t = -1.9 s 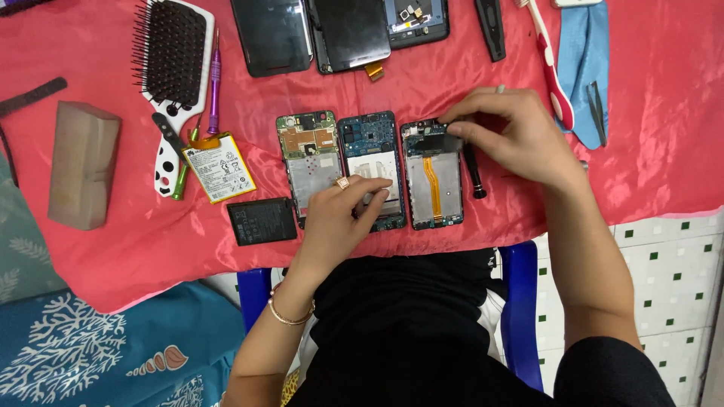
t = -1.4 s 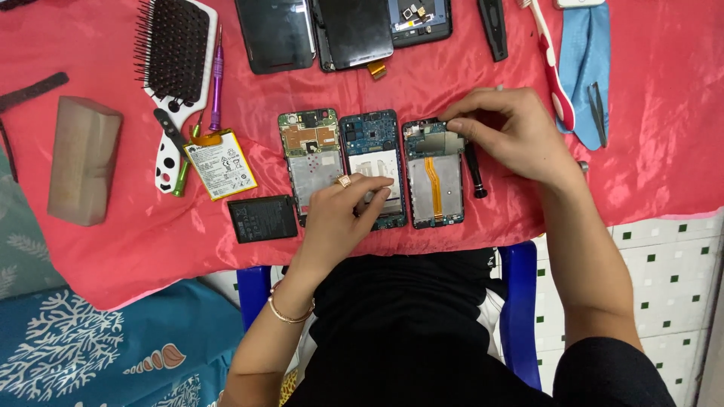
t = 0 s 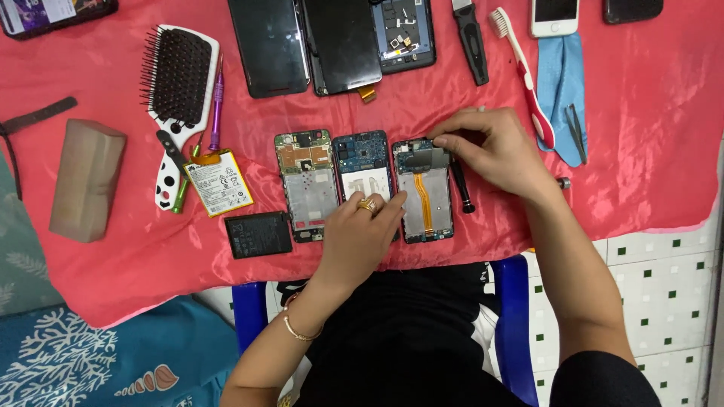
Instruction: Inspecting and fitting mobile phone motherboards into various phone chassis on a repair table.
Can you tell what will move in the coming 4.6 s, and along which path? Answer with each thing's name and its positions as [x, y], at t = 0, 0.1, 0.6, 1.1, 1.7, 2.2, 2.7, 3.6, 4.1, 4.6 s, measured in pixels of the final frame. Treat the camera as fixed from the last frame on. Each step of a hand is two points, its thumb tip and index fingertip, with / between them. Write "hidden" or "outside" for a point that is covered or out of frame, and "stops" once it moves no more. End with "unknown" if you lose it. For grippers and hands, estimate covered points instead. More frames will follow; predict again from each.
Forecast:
left hand: [399, 209]/[403, 195] [400, 208]/[403, 195] [400, 209]/[402, 193] [406, 198]/[404, 173] [407, 198]/[403, 167] [406, 171]/[421, 159] [415, 168]/[438, 148] [450, 211]/[464, 183] [375, 244]/[371, 218] [368, 243]/[369, 222]
right hand: [437, 142]/[429, 136] [436, 142]/[429, 137] [431, 147]/[426, 138] [430, 147]/[426, 138] [436, 161]/[428, 132] [443, 160]/[438, 127] [450, 154]/[450, 131] [481, 136]/[479, 134] [471, 149]/[467, 145] [468, 159]/[464, 154]

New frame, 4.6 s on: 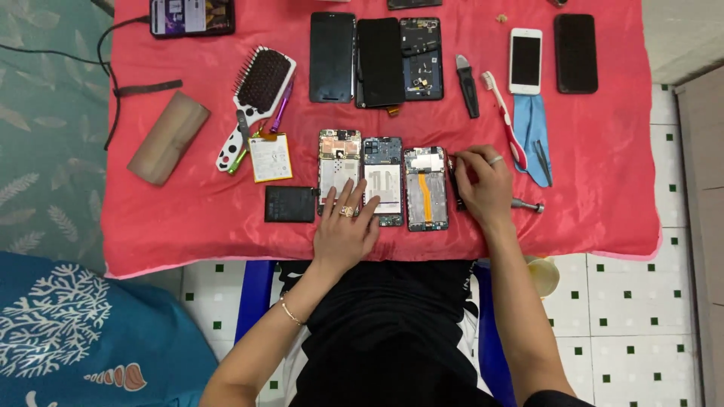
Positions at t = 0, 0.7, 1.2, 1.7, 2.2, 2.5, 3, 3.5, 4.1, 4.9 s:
black display panel with orange flex connector: [380, 61] [380, 61] [380, 61] [380, 61] [380, 61] [380, 61] [380, 61] [380, 61] [380, 61] [372, 49]
left hand: [375, 217]/[379, 198] [375, 213]/[378, 195] [376, 206]/[378, 188] [379, 184]/[374, 156] [338, 158]/[336, 113] [337, 155]/[338, 115] [338, 150]/[339, 117] [338, 147]/[335, 116] [339, 135]/[331, 104] [328, 68]/[313, 59]
right hand: [459, 159]/[457, 155] [458, 157]/[455, 153] [459, 152]/[457, 148] [459, 144]/[458, 136] [454, 142]/[453, 136] [451, 141]/[453, 131] [428, 83]/[426, 60] [422, 101]/[417, 82] [412, 131]/[411, 109] [388, 82]/[396, 88]

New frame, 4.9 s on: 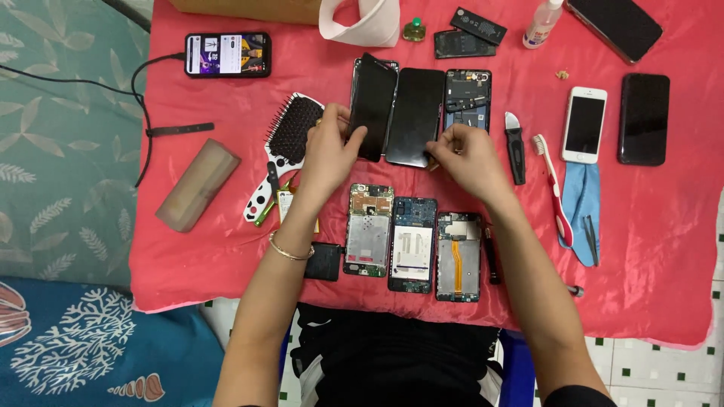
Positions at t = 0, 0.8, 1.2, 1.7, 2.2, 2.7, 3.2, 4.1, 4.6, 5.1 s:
black phone screen with rounded bezel: [372, 107] [235, 168] [212, 202] [245, 209] [276, 209] [256, 202] stops
black display panel with orange flex connector: [415, 116] [413, 114] [382, 121] [269, 221] [251, 180] [253, 166] stops
green motherboard with copper shield: [371, 200] [371, 200] [371, 200] [371, 200] [371, 200] [371, 200] [375, 200] [396, 202] [442, 166] [443, 167]
small square camera module: hidden [381, 105] [381, 105] [381, 105] [381, 105] [381, 105] [381, 105] [381, 105] [393, 104] [411, 102]
left hand: [366, 131]/[351, 120] [227, 188]/[237, 180] [203, 219]/[214, 192] [216, 223]/[217, 214] [245, 212]/[232, 193] [300, 216]/[298, 200] [373, 216]/[366, 176] [390, 203]/[392, 178] [379, 113]/[391, 102] [411, 112]/[417, 90]
right hand: [429, 150]/[437, 155] [414, 141]/[432, 149] [376, 170]/[387, 179] [263, 265]/[263, 251] [339, 267]/[332, 262] [425, 262]/[425, 244] [401, 281]/[403, 257] [414, 223]/[413, 188] [448, 170]/[451, 162] [450, 165]/[454, 157]

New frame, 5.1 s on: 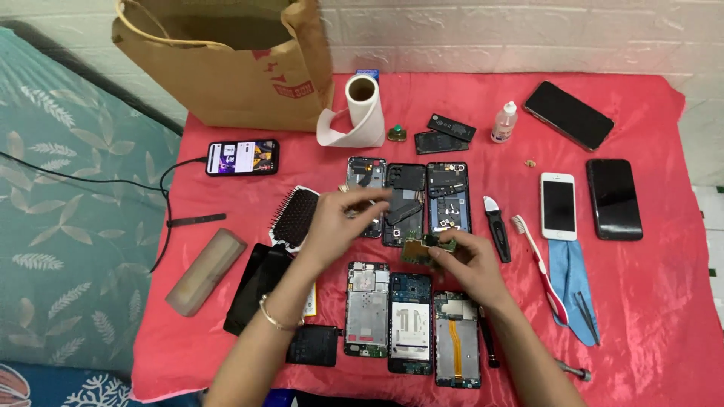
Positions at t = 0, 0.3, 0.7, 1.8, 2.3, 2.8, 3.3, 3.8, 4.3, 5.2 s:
green motherboard with copper shield: [428, 250] [425, 222] [424, 211] [422, 222] [427, 232] [427, 234] [429, 234] [425, 232] [423, 236] [422, 224]
left hand: [389, 209]/[392, 191] [388, 203]/[398, 188] [387, 201]/[398, 182] [390, 222]/[390, 206] [386, 225]/[392, 222] [387, 232]/[390, 222] [391, 244]/[388, 224] [394, 245]/[387, 215] [391, 247]/[387, 223] [386, 216]/[382, 219]
right hand: [429, 251]/[432, 244] [427, 225]/[430, 222] [422, 211]/[421, 211] [414, 221]/[413, 213] [420, 233]/[416, 224] [417, 233]/[415, 222] [431, 234]/[430, 217] [425, 241]/[428, 214] [424, 235]/[425, 215] [411, 225]/[410, 208]

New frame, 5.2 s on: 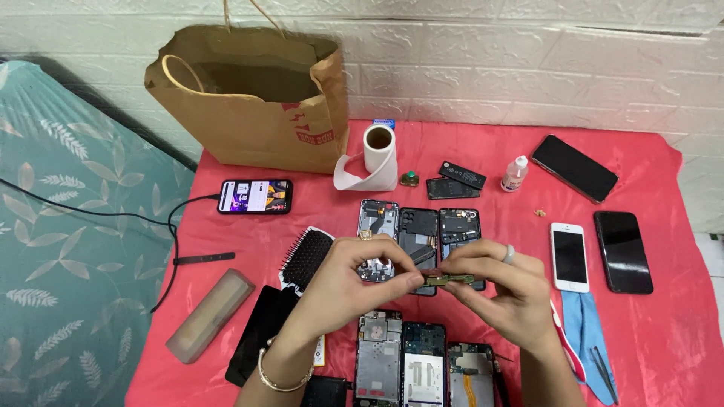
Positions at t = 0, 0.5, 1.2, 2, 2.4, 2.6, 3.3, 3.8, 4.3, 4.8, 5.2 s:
green motherboard with copper shield: [448, 279] [440, 285] [446, 275] [445, 296] [444, 300] [446, 296] [446, 276] [458, 293] [458, 302] [443, 287] [444, 288]
small square camera module: hidden hidden [427, 256] [438, 279] [437, 284] [437, 281] hidden hidden hidden hidden [428, 277]
left hand: [423, 278]/[417, 279] [416, 272]/[416, 267] [422, 258]/[431, 254] [420, 287]/[432, 272] [424, 295]/[434, 277] [422, 287]/[429, 273] [419, 266]/[431, 254] [434, 309]/[434, 286] [430, 319]/[434, 308] [425, 308]/[426, 280] [417, 280]/[424, 266]
right hand: [443, 284]/[443, 266] [445, 288]/[445, 273] [456, 277]/[457, 270] [462, 290]/[458, 287] [459, 292]/[454, 290] [458, 287]/[455, 279] [454, 278]/[459, 269] [462, 289]/[465, 283] [455, 297]/[458, 289] [455, 280]/[456, 279] [456, 280]/[458, 284]

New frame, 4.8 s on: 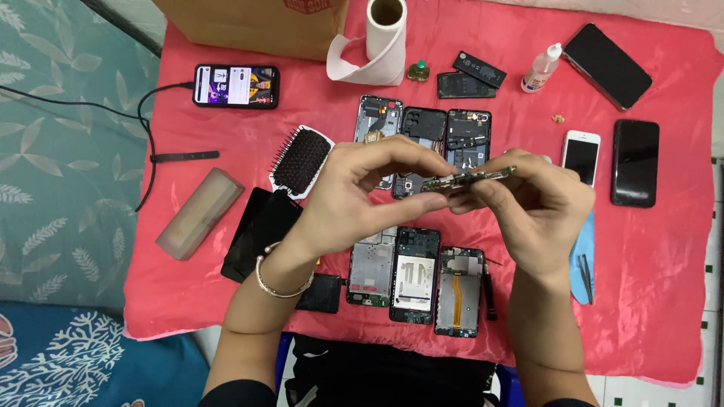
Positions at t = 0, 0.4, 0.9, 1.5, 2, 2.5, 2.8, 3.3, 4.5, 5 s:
green motherboard with copper shield: [464, 181] [463, 183] [462, 171] [460, 169] [457, 166] [451, 166] [455, 166] stops
small square camera module: hidden [445, 171] [448, 160] [447, 156] [442, 148] [435, 151] [440, 149] stops
left hand: [443, 202]/[448, 170] [434, 174]/[443, 158] [430, 149]/[449, 147] [427, 159]/[443, 140] [426, 148]/[442, 134] [424, 152]/[435, 140] [429, 149]/[440, 137] [432, 150]/[438, 160] [430, 143]/[447, 147] [432, 141]/[432, 171]
right hand: [477, 175]/[476, 175] [477, 175]/[478, 180] [477, 164]/[475, 163] [476, 165]/[481, 174] [470, 161]/[473, 167] [462, 161]/[465, 169] [468, 161]/[468, 164] [477, 162]/[473, 169] stops

